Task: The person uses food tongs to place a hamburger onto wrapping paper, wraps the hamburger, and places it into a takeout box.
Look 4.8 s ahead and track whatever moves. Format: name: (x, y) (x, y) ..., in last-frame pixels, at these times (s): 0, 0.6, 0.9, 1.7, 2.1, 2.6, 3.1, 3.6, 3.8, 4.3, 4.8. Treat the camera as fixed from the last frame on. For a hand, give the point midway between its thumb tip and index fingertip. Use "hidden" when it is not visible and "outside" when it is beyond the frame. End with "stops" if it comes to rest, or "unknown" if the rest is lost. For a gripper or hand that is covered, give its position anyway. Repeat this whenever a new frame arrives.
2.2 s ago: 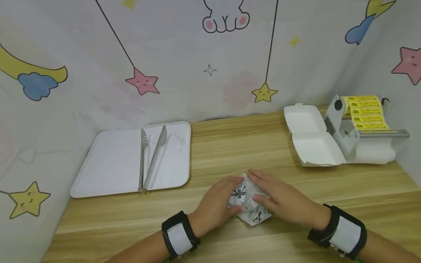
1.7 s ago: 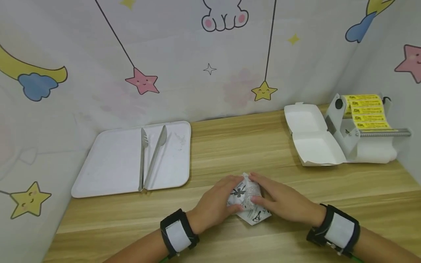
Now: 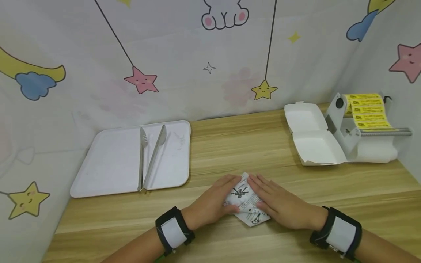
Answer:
yellow sticker label: (374, 126) (374, 126) (374, 126) (374, 126) (374, 126) (374, 126) (374, 126) (383, 134) (381, 135) (379, 131) (389, 129)
right hand: (247, 191) (251, 182) (310, 152) (394, 152) (387, 153) (385, 157) (400, 151) (362, 138) (364, 137) (376, 131) (386, 121)

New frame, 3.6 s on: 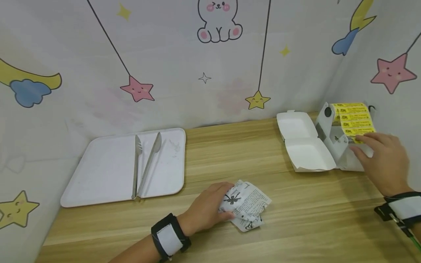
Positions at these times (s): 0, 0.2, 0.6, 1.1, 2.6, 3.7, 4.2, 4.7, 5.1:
yellow sticker label: (363, 139) (362, 140) (362, 137) (372, 135) (236, 204) (237, 212) (240, 210) stops
right hand: (350, 144) (351, 143) (362, 137) (370, 127) (233, 215) (233, 214) (233, 208) stops

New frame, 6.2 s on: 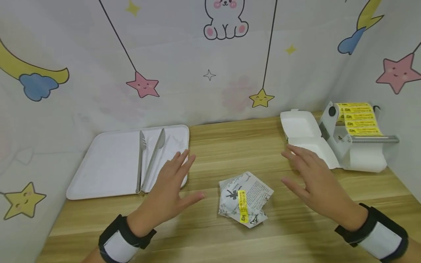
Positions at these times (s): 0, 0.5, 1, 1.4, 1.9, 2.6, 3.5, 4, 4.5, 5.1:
white and green clamshell takeout box: (307, 140) (307, 140) (307, 140) (307, 140) (308, 143) (295, 144) (241, 172) (225, 180) (182, 198) (187, 204)
left hand: (197, 173) (169, 172) (172, 174) (175, 178) (179, 181) (189, 181) (207, 163) (196, 168) (156, 184) (163, 189)
right hand: (274, 164) (285, 155) (283, 161) (281, 163) (288, 168) (283, 171) (231, 234) (217, 243) (232, 196) (232, 198)

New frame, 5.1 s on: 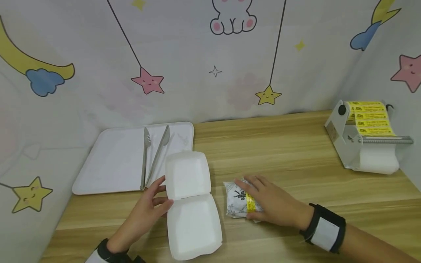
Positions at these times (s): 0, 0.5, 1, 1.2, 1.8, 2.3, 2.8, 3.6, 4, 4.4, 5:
hamburger wrapped in printed paper: (245, 199) (249, 198) (252, 195) (253, 195) (254, 197) (258, 198) (259, 200) (197, 204) (195, 215) (213, 212) (218, 217)
white and green clamshell takeout box: (191, 202) (202, 203) (208, 207) (202, 201) (202, 201) (202, 201) (202, 201) (202, 201) (202, 201) (215, 197) (220, 196)
yellow sticker label: (251, 203) (253, 201) (259, 197) (259, 197) (259, 198) (259, 204) (260, 204) (195, 210) (194, 219) (215, 216) (220, 222)
left hand: (167, 187) (180, 188) (189, 187) (216, 188) (244, 190) (243, 192) (243, 194) (182, 197) (182, 207) (198, 207) (202, 212)
right hand: (236, 197) (239, 195) (244, 192) (247, 191) (248, 193) (259, 192) (259, 195) (203, 202) (200, 210) (216, 209) (221, 213)

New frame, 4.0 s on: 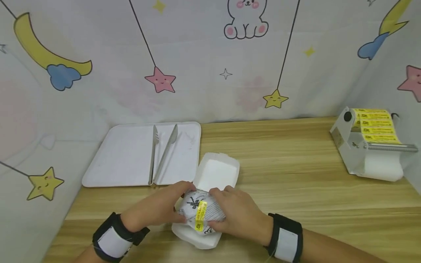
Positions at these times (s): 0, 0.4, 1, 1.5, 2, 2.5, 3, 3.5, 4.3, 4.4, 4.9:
hamburger wrapped in printed paper: (202, 211) (219, 209) (224, 214) (227, 215) (231, 214) (233, 215) (237, 221) hidden hidden hidden hidden
white and green clamshell takeout box: (209, 197) (223, 193) (227, 195) (228, 195) (229, 192) (234, 200) (233, 205) (234, 207) (238, 210) stops
yellow sticker label: (201, 216) (222, 213) (226, 219) (227, 221) (230, 220) (231, 220) (237, 223) hidden hidden hidden hidden
left hand: (190, 203) (205, 203) (209, 209) (211, 208) (213, 208) (213, 207) (214, 203) (213, 197) (219, 202) stops
right hand: (207, 207) (223, 206) (227, 211) (238, 179) (241, 170) (246, 182) (247, 186) (249, 192) (254, 207) stops

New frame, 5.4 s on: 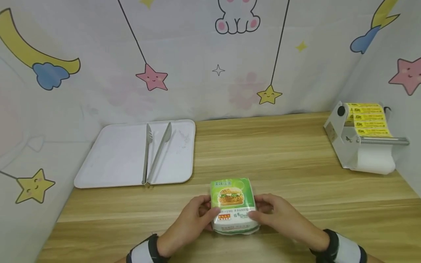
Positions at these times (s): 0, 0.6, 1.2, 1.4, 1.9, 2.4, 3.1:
left hand: (214, 199) (217, 207) (214, 203) stops

